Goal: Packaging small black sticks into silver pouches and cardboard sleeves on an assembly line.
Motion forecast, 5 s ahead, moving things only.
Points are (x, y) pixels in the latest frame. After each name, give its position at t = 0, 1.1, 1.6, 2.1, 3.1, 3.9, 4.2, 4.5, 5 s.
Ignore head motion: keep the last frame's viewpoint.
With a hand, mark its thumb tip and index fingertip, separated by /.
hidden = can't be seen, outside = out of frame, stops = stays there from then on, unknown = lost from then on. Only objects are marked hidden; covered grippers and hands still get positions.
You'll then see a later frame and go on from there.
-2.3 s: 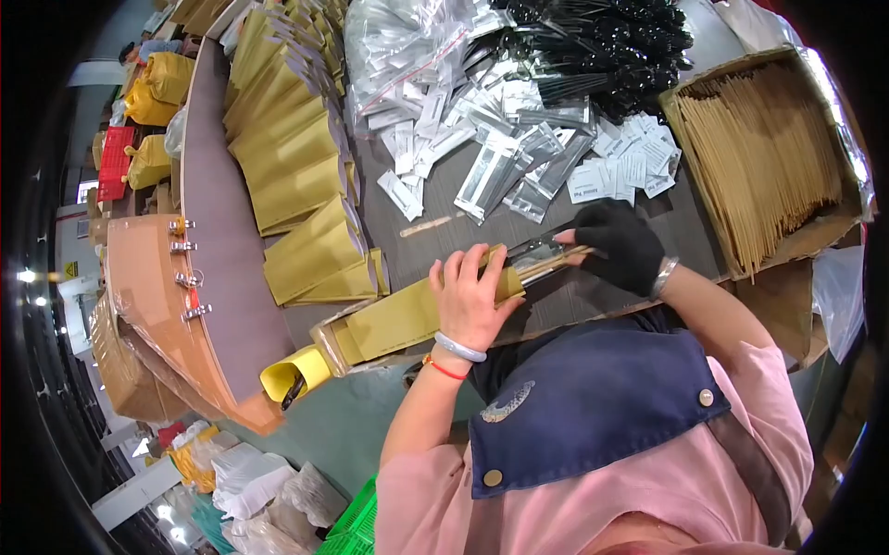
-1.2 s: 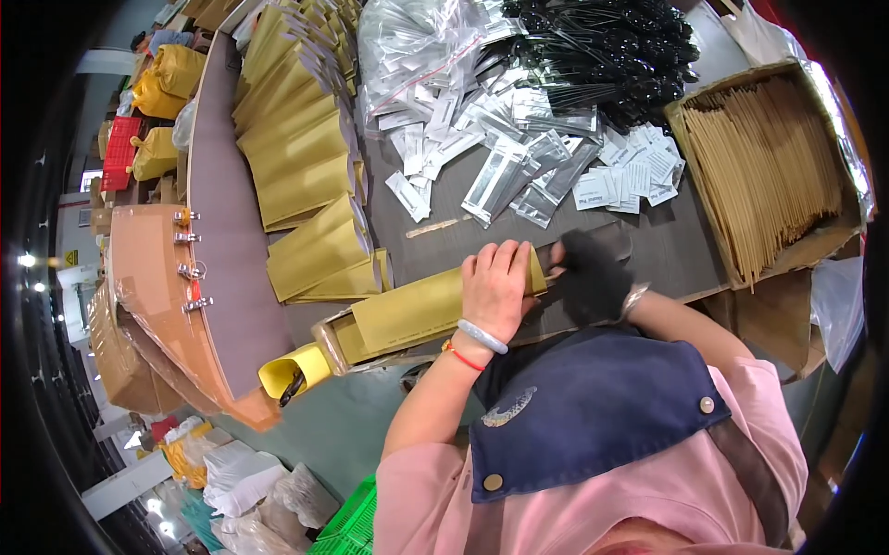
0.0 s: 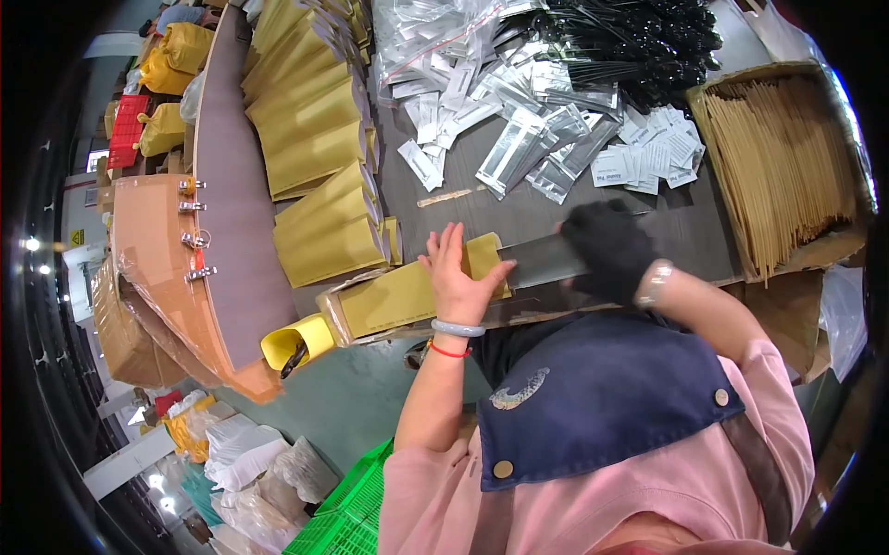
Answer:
metal guide scoop: (547, 259) (582, 250) (582, 250) (582, 250) (582, 250) (582, 250) (582, 250) (570, 250) (577, 233)
gold cardboard sleeve: (414, 290) (477, 260) (477, 260) (477, 260) (459, 275) (425, 291) (447, 284) (452, 279) (321, 210)
pair of wooden sticks: hidden hidden (670, 70) (588, 89) (574, 239) (561, 267) (575, 252) hidden hidden
black plastic spoon: hidden hidden hidden hidden (576, 206) (557, 248) (552, 243) hidden hidden
silver pouch: (508, 153) (519, 153) (563, 179) (576, 257) (576, 257) (548, 271) hidden hidden hidden
left hand: (509, 264)/(461, 230) (492, 167)/(479, 148) (539, 189)/(527, 173) (599, 188)/(602, 151) (547, 283)/(545, 238) (505, 306)/(493, 254) (527, 289)/(524, 237) (532, 256)/(561, 238) (486, 264)/(452, 227)
right hand: (571, 284)/(563, 231) (790, 195)/(798, 189) (713, 117)/(716, 98) (640, 82)/(638, 71) (622, 215)/(623, 205) (618, 264)/(601, 244) (604, 248)/(601, 241) (582, 258)/(579, 222) (629, 256)/(628, 203)

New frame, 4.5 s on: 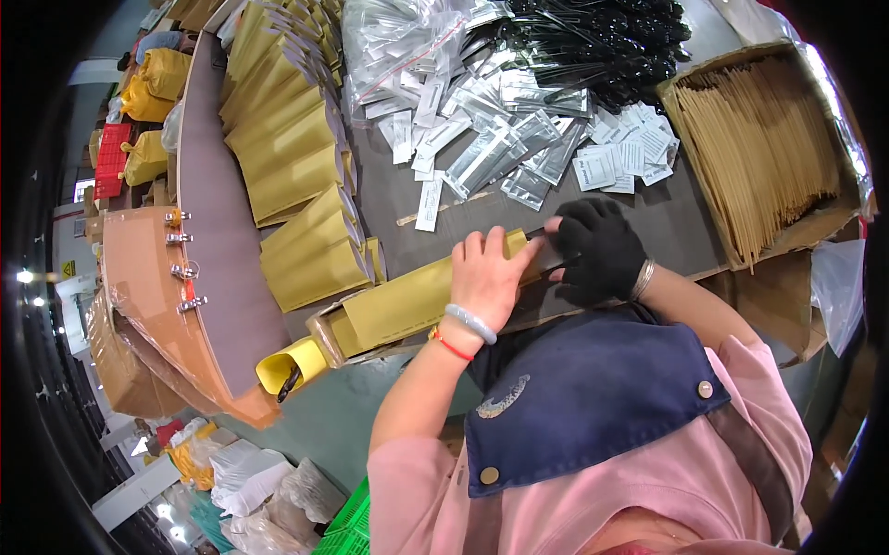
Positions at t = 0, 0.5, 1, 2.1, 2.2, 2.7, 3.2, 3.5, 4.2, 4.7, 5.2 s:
metal guide scoop: (547, 255) (552, 237) (546, 252) stops
gold cardboard sleeve: (431, 296) (299, 236) stops
gold cardboard sleeve: hidden (384, 315) (392, 313) (408, 308) (408, 308) (408, 308) (408, 308) (408, 308) (408, 308) (396, 314) (430, 293)
pair of wooden sticks: hidden hidden hidden hidden hidden (781, 123) (577, 63) (568, 95) (532, 250) (549, 259) (549, 249)
silver pouch: (478, 162) (478, 162) (478, 162) (478, 162) (478, 162) (506, 157) (556, 242) (560, 251) (560, 251) (533, 266) hidden
small white sachet: (429, 201) (429, 201) (429, 201) (435, 190) (421, 186) (496, 170) hidden hidden hidden hidden hidden
left hand: (510, 265)/(538, 244) (466, 276)/(429, 242) (501, 271)/(441, 243) (436, 204)/(422, 196) (422, 202)/(415, 198) (489, 181)/(469, 159) (550, 229)/(546, 200) (593, 193)/(587, 160) (525, 301)/(534, 270) (483, 309)/(465, 261) (520, 279)/(519, 229)
right hand: (561, 261)/(554, 226) (608, 255)/(603, 202) (604, 265)/(594, 213) (757, 167)/(765, 156) (760, 175)/(765, 166) (778, 167)/(785, 157) (628, 78)/(621, 60) (612, 83)/(606, 77) (578, 230)/(576, 217) (595, 250)/(571, 230) (565, 256)/(560, 245)

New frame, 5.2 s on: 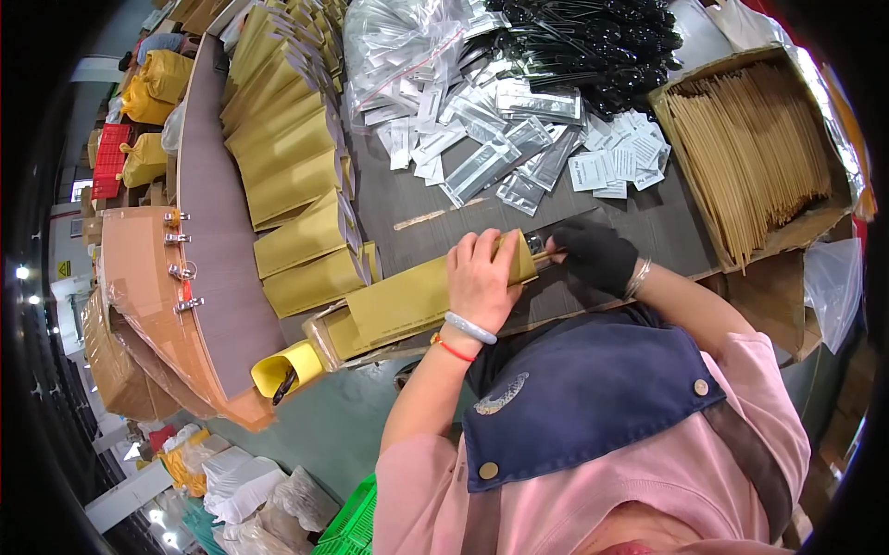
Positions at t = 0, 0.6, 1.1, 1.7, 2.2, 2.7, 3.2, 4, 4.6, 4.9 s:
metal guide scoop: (546, 246) (545, 254) (543, 243) (520, 271) (548, 263) stops
gold cardboard sleeve: (428, 294) (428, 288) (298, 237) stops
gold cardboard sleeve: hidden hidden (392, 313) (436, 291) (436, 291) (436, 291) (436, 291) (436, 291) (403, 308) (407, 306)
pair of wooden sticks: hidden hidden hidden hidden hidden hidden hidden (545, 100) (552, 94) (512, 251)
silver pouch: hidden hidden hidden hidden (493, 207) (493, 207) (508, 198) (551, 261) (551, 261) (543, 270)
left hand: (515, 285)/(514, 235) (510, 261)/(526, 252) (479, 281)/(434, 252) (477, 218)/(446, 176) (464, 204)/(456, 169) (421, 169)/(412, 159) (496, 216)/(479, 196) (583, 194)/(583, 159) (515, 299)/(512, 255) (522, 320)/(531, 281)
right hand: (559, 261)/(554, 252) (555, 273)/(547, 229) (599, 259)/(592, 209) (549, 255)/(543, 205) (630, 211)/(631, 173) (727, 171)/(735, 152) (748, 176)/(754, 166) (596, 90)/(590, 72) (610, 89)/(605, 76) (569, 247)/(574, 235)

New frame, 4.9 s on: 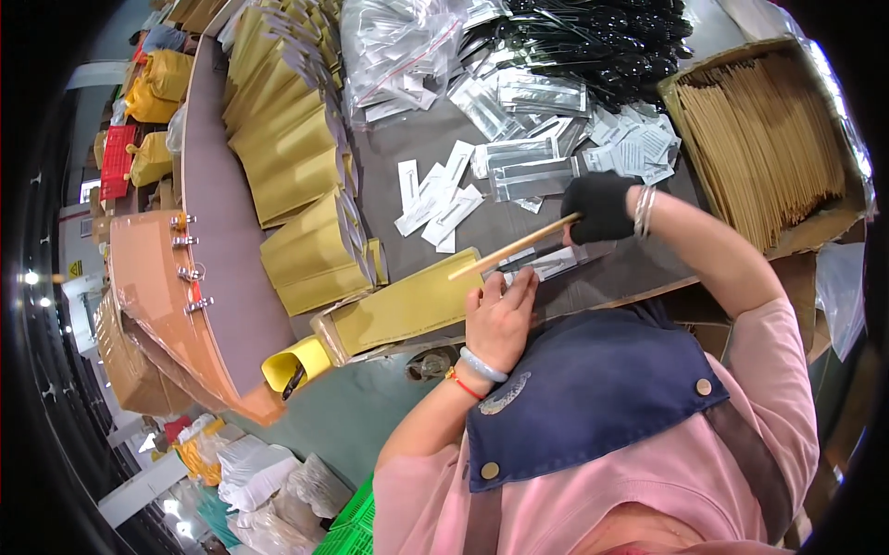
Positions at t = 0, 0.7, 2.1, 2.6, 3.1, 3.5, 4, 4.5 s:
metal guide scoop: (556, 264) hidden hidden (546, 227) (546, 256) (515, 265) (540, 259) (540, 259)
gold cardboard sleeve: (410, 301) (421, 298) (391, 258) (299, 229) stops
gold cardboard sleeve: hidden hidden (370, 324) (396, 307) (391, 312) (389, 312) (409, 305) (409, 305)
silver pouch: (535, 179) (535, 179) (535, 179) (535, 179) (535, 179) (535, 179) (535, 179) (541, 201)
small white sachet: hidden hidden hidden (452, 211) (452, 211) (452, 211) (457, 201) (527, 199)
left hand: (526, 314)/(534, 276) (529, 284)/(517, 240) (517, 243)/(514, 240) (491, 270)/(442, 241) (493, 274)/(437, 244) (490, 270)/(434, 236) (444, 208)/(435, 205) (530, 212)/(520, 194)
right hand: (572, 241)/(578, 229) (546, 266)/(530, 245) (610, 236)/(601, 186) (610, 246)/(604, 197) (600, 271)/(591, 221) (533, 291)/(521, 243) (762, 167)/(771, 156) (761, 167)/(770, 161)

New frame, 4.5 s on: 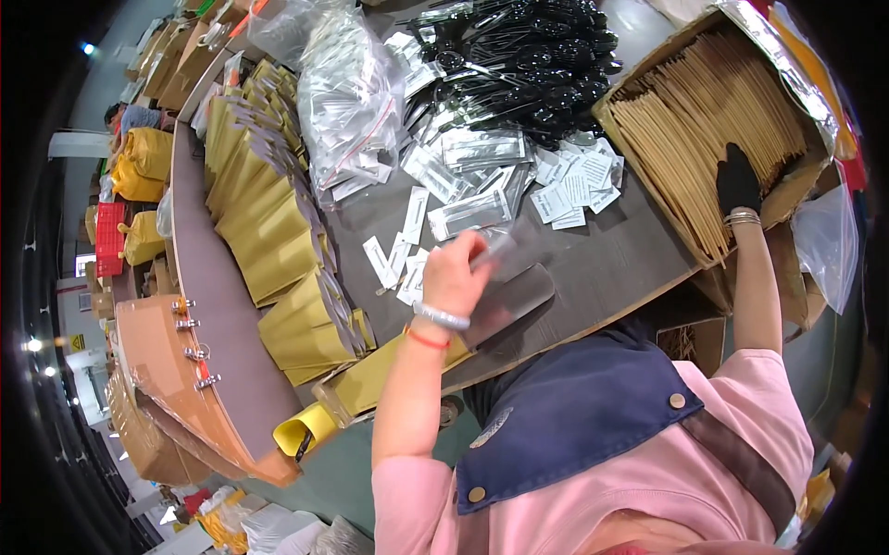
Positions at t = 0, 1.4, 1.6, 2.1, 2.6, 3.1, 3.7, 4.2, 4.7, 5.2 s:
metal guide scoop: (511, 302) (511, 302) (511, 302) (511, 302) hidden hidden (505, 262) (519, 293) (510, 300) (543, 282)
gold cardboard sleeve: (378, 373) (378, 373) (378, 373) (383, 377) (401, 371) (401, 363) (283, 315) stops
gold cardboard sleeve: hidden hidden hidden hidden hidden hidden (434, 342) (380, 379) (359, 398) (359, 398)
pair of wooden sticks: hidden (586, 147) (533, 204) (513, 312) (516, 313) hidden hidden hidden hidden hidden
black plastic spoon: hidden (576, 219) (516, 284) (500, 302) (506, 299) hidden hidden hidden hidden hidden
silver pouch: (503, 253) (513, 305) (513, 305) (504, 321) hidden hidden hidden hidden hidden hidden
left hand: (495, 265)/(482, 250) (494, 321)/(484, 285) (495, 354)/(488, 322) (469, 362)/(447, 321) (500, 338)/(496, 292) (488, 323)/(502, 291) (426, 328)/(405, 311) (472, 328)/(416, 310) (438, 284)/(419, 273) (463, 237)/(455, 211)
right hand: (717, 157)/(726, 146) (592, 209)/(588, 210) (556, 251)/(559, 256) (568, 294)/(539, 282) (525, 311)/(520, 296) (522, 307)/(507, 269) (565, 279)/(555, 233) (572, 294)/(549, 252) (537, 279)/(523, 235) (718, 168)/(722, 156)

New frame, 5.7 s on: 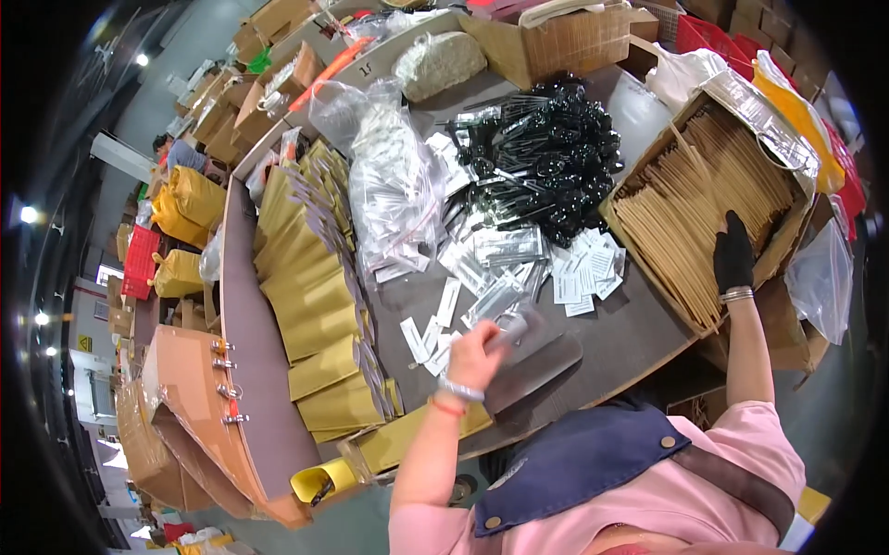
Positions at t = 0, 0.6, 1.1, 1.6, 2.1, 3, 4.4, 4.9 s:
gold cardboard sleeve: (400, 437) (400, 437) (400, 437) (400, 437) (400, 437) (430, 423) (443, 414) (443, 414)
pair of wooden sticks: (699, 173) (520, 204) (536, 218) (546, 187) (515, 358) (538, 374) stops
black plastic spoon: hidden hidden hidden (561, 210) (514, 378) hidden hidden hidden
silver pouch: (511, 330) (544, 371) (544, 371) (538, 373) (527, 384) hidden hidden hidden
white printed card: hidden hidden (568, 299) (533, 378) (527, 387) hidden hidden hidden
left hand: (505, 346)/(497, 334) (574, 303)/(569, 271) (565, 297)/(564, 292) (520, 401)/(516, 382) (515, 426)/(506, 398) (521, 400)/(505, 362) outside outside
right hand: (726, 227)/(730, 211) (570, 210)/(558, 188) (575, 208)/(571, 202) (588, 204)/(586, 191) (560, 361)/(548, 344) (549, 375)/(543, 364) (845, 295)/(845, 263) (857, 272)/(857, 253)

